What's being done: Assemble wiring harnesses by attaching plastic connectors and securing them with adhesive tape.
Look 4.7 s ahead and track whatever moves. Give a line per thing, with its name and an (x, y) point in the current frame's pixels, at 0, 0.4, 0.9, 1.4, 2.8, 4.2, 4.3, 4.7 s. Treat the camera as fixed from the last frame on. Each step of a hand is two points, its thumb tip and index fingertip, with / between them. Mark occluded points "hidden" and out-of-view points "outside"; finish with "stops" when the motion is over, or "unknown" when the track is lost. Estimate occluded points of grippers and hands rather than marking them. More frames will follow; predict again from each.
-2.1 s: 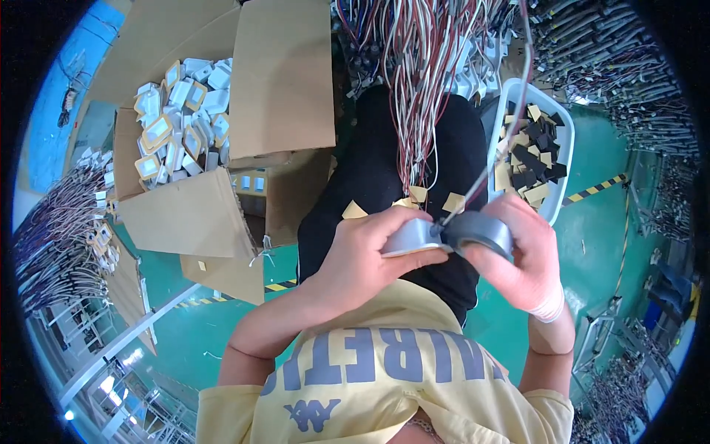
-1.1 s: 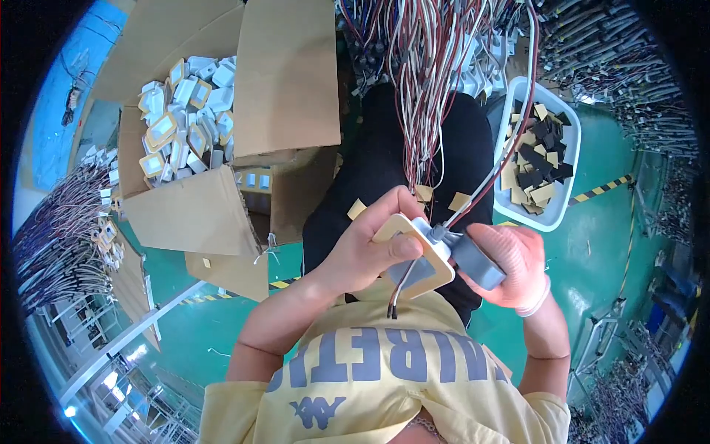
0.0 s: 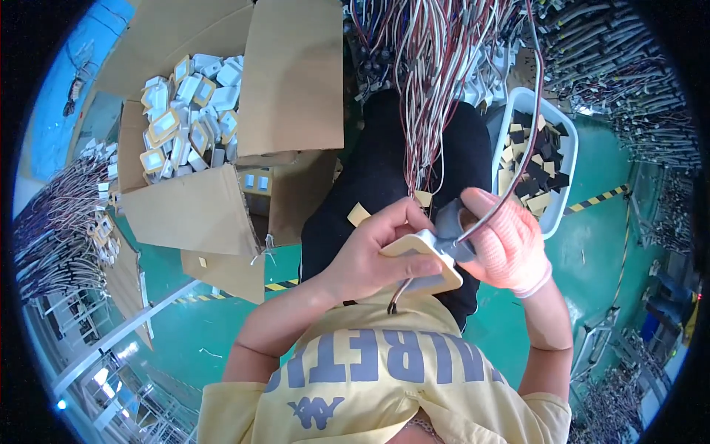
gray tape roll: (455, 225) (484, 232) (437, 225) (464, 224) (477, 240) hidden hidden hidden
white plastic connector cover: (423, 263) (421, 248) (415, 280) (417, 253) (416, 220) (441, 260) (451, 283) (566, 129)
red and white wire pair: (534, 139) (523, 125) (520, 136) (531, 128) (532, 123) (491, 124) (492, 133) hidden
left hand: (435, 268)/(428, 233) (441, 261)/(433, 219) (423, 256)/(446, 258) (431, 243)/(436, 241) (437, 226)/(435, 207) (459, 210)/(467, 221) (461, 228)/(467, 240) (434, 133)/(398, 88)
right hand: (459, 237)/(473, 226) (472, 275)/(483, 231) (458, 309)/(420, 205) (443, 257)/(453, 205) (485, 224)/(460, 228) (453, 244)/(449, 232) (462, 256)/(451, 247) (575, 135)/(574, 129)

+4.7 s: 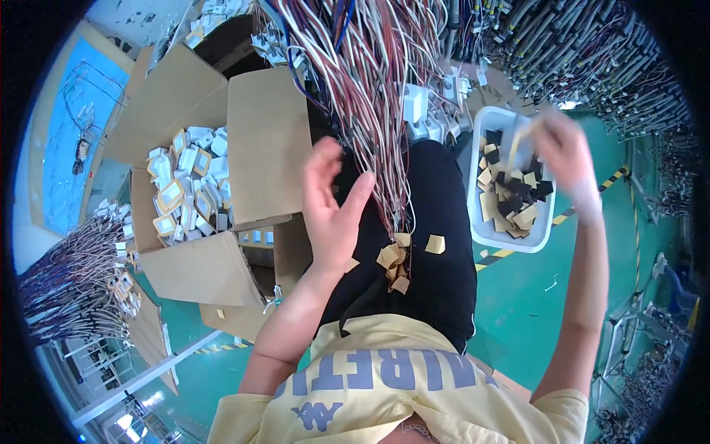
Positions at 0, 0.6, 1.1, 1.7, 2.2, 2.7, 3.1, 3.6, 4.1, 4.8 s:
white plastic connector cover: hidden hidden hidden hidden hidden (217, 166) (199, 170) (401, 255) (402, 287) (397, 295)
red and white wire pair: hidden (401, 155) (408, 148) (468, 169) (428, 196) (466, 224) (478, 212) (495, 193) (500, 192) (523, 172)
bundle of red and white wires: (372, 111) (350, 100) (341, 98) (360, 124) stops
left hand: (388, 184)/(352, 149) (387, 156)/(391, 139) (383, 148)/(381, 138) (406, 229)/(394, 195) (389, 260)/(399, 274) (215, 168)/(216, 149) (206, 183)/(189, 162) (372, 271)/(368, 237) (416, 305)/(411, 262) (415, 307)/(401, 258)
right hand: (534, 145)/(532, 138) (409, 130)/(400, 118) (410, 129)/(416, 135) (459, 232)/(459, 236) (406, 245)/(398, 248) (442, 322)/(444, 320) (447, 288)/(450, 292) (426, 278)/(421, 271) (433, 269)/(425, 265) (423, 282)/(422, 269)

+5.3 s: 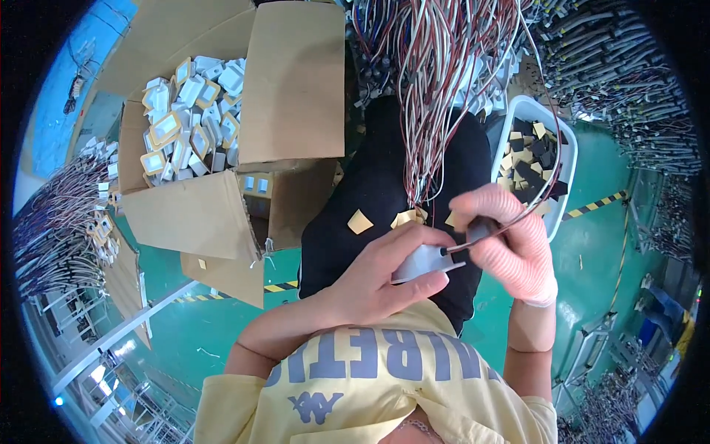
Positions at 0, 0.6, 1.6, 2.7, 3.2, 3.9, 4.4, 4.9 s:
gray tape roll: (483, 231) hidden (459, 257) hidden (477, 252) hidden hidden hidden
white plastic connector cover: (425, 264) (445, 250) (470, 159) (487, 170) (487, 184) (449, 160) (451, 148) (461, 158)
red and white wire pair: (557, 161) (465, 149) (474, 183) (481, 190) (510, 163) (469, 119) (466, 108) (482, 127)
left hand: (443, 283)/(446, 245) (438, 220)/(459, 227) (433, 261)/(436, 234) (432, 248)/(445, 177) (411, 254)/(436, 192) (410, 203)/(417, 208) (424, 199)/(437, 200) (456, 231)/(463, 226)
right hand: (468, 249)/(455, 238) (508, 218)/(500, 212) (459, 222)/(443, 228) (442, 230)/(439, 236) (481, 216)/(465, 223) (515, 176)/(509, 171) (518, 176)/(517, 171) (469, 237)/(467, 232)

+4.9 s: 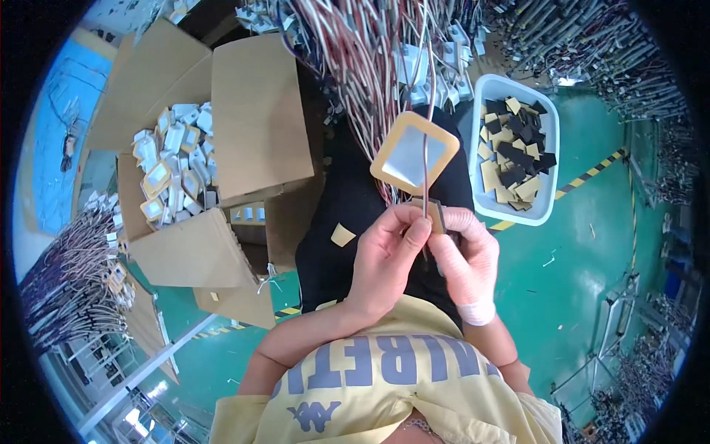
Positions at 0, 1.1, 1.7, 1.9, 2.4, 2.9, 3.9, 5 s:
gray tape roll: hidden hidden (444, 247) (447, 249) (442, 252) (439, 257) (437, 271) (452, 293)
white plastic connector cover: (415, 153) (424, 158) (411, 161) (412, 160) (421, 165) (425, 168) (426, 179) (411, 307)
red and white wire pair: (429, 117) (439, 120) (429, 121) (423, 116) (431, 121) (437, 122) (431, 135) (469, 172)
black adhesive foam pad: (434, 216) (430, 216) (419, 214) (417, 214) (408, 214) (410, 218) (424, 240) (416, 289)
left hand: (423, 227)/(432, 221) (414, 227)/(419, 227) (400, 229)/(390, 221) (392, 225)/(371, 215) (404, 232)/(377, 221) (403, 236)/(403, 220) (443, 201)/(412, 145) (387, 297)/(418, 283)
right hand: (441, 230)/(439, 226) (436, 238)/(439, 237) (439, 211)/(430, 217) (438, 213)/(434, 220) (431, 215)/(430, 227) (430, 222)/(422, 222) (421, 251)/(418, 247) (437, 268)/(437, 275)

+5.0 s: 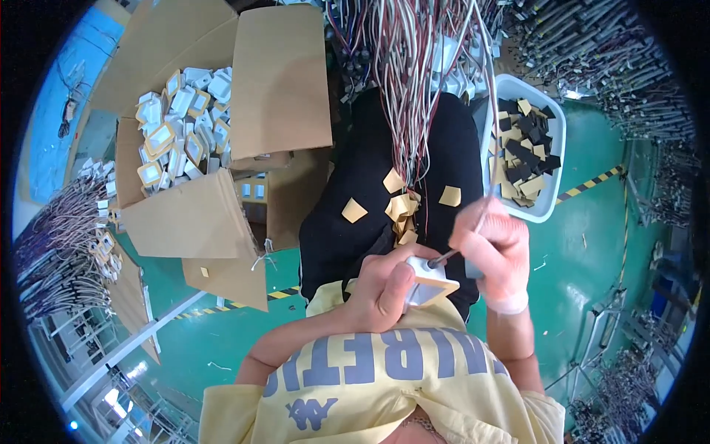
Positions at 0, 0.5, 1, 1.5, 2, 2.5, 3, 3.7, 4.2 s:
gray tape roll: (473, 266) (467, 259) (457, 240) (475, 263) (459, 255) (457, 241) (476, 249) (461, 232) (478, 257)
white plastic connector cover: (428, 281) (427, 280) (422, 278) (403, 226) (407, 221) (410, 222) (415, 233) (425, 262) (418, 265)
red and white wire pair: (495, 150) (501, 143) (471, 131) (423, 111) (442, 118) (447, 117) (480, 121) (494, 119) (496, 127)
black adhesive foam pad: (435, 263) (436, 261) (419, 223) (402, 188) (411, 196) (421, 205) (431, 214) hidden hidden
left hand: (409, 266)/(433, 259) (403, 268)/(431, 263) (404, 248)/(423, 259) (370, 185)/(402, 185) (441, 254)/(435, 219) (429, 232)/(423, 212) (432, 269)/(420, 198) (425, 254)/(427, 223) (426, 274)/(426, 237)
right hand: (460, 240)/(458, 248) (458, 238)/(454, 242) (424, 252)/(428, 251) (496, 217)/(454, 224) (525, 225)/(448, 213) (445, 247)/(447, 239) (451, 246)/(456, 240) (451, 241)/(438, 233) (468, 283)/(457, 238)

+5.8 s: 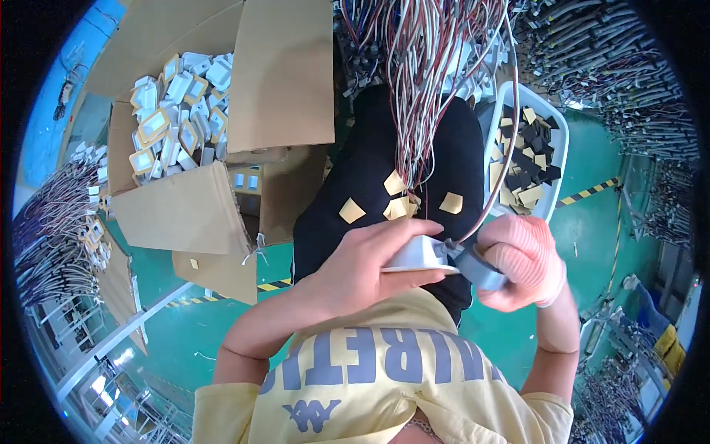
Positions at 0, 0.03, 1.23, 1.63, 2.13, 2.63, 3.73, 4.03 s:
gray tape roll: (479, 268) (483, 268) (450, 228) (419, 188) (461, 225) (456, 224) hidden hidden
white plastic connector cover: (420, 256) (421, 256) (423, 280) (411, 247) (408, 242) (412, 251) (557, 133) hidden
red and white wire pair: (514, 139) (514, 140) (508, 146) (481, 126) (501, 131) (496, 124) hidden hidden
bundle of red and white wires: (419, 75) (419, 75) (419, 75) (419, 75) (419, 75) (419, 75) (419, 75) (405, 41)
left hand: (436, 279)/(437, 232) (437, 276)/(435, 229) (437, 278)/(435, 253) (425, 272)/(425, 221) (432, 245)/(427, 234) (441, 249)/(439, 234) (439, 133)/(393, 69) (437, 98)/(412, 67)
right hand: (478, 268)/(487, 257) (479, 272)/(487, 260) (454, 284)/(449, 182) (526, 227)/(475, 218) (454, 230)/(449, 216) (441, 240)/(431, 189) (568, 138)/(567, 122) (497, 88)/(493, 62)

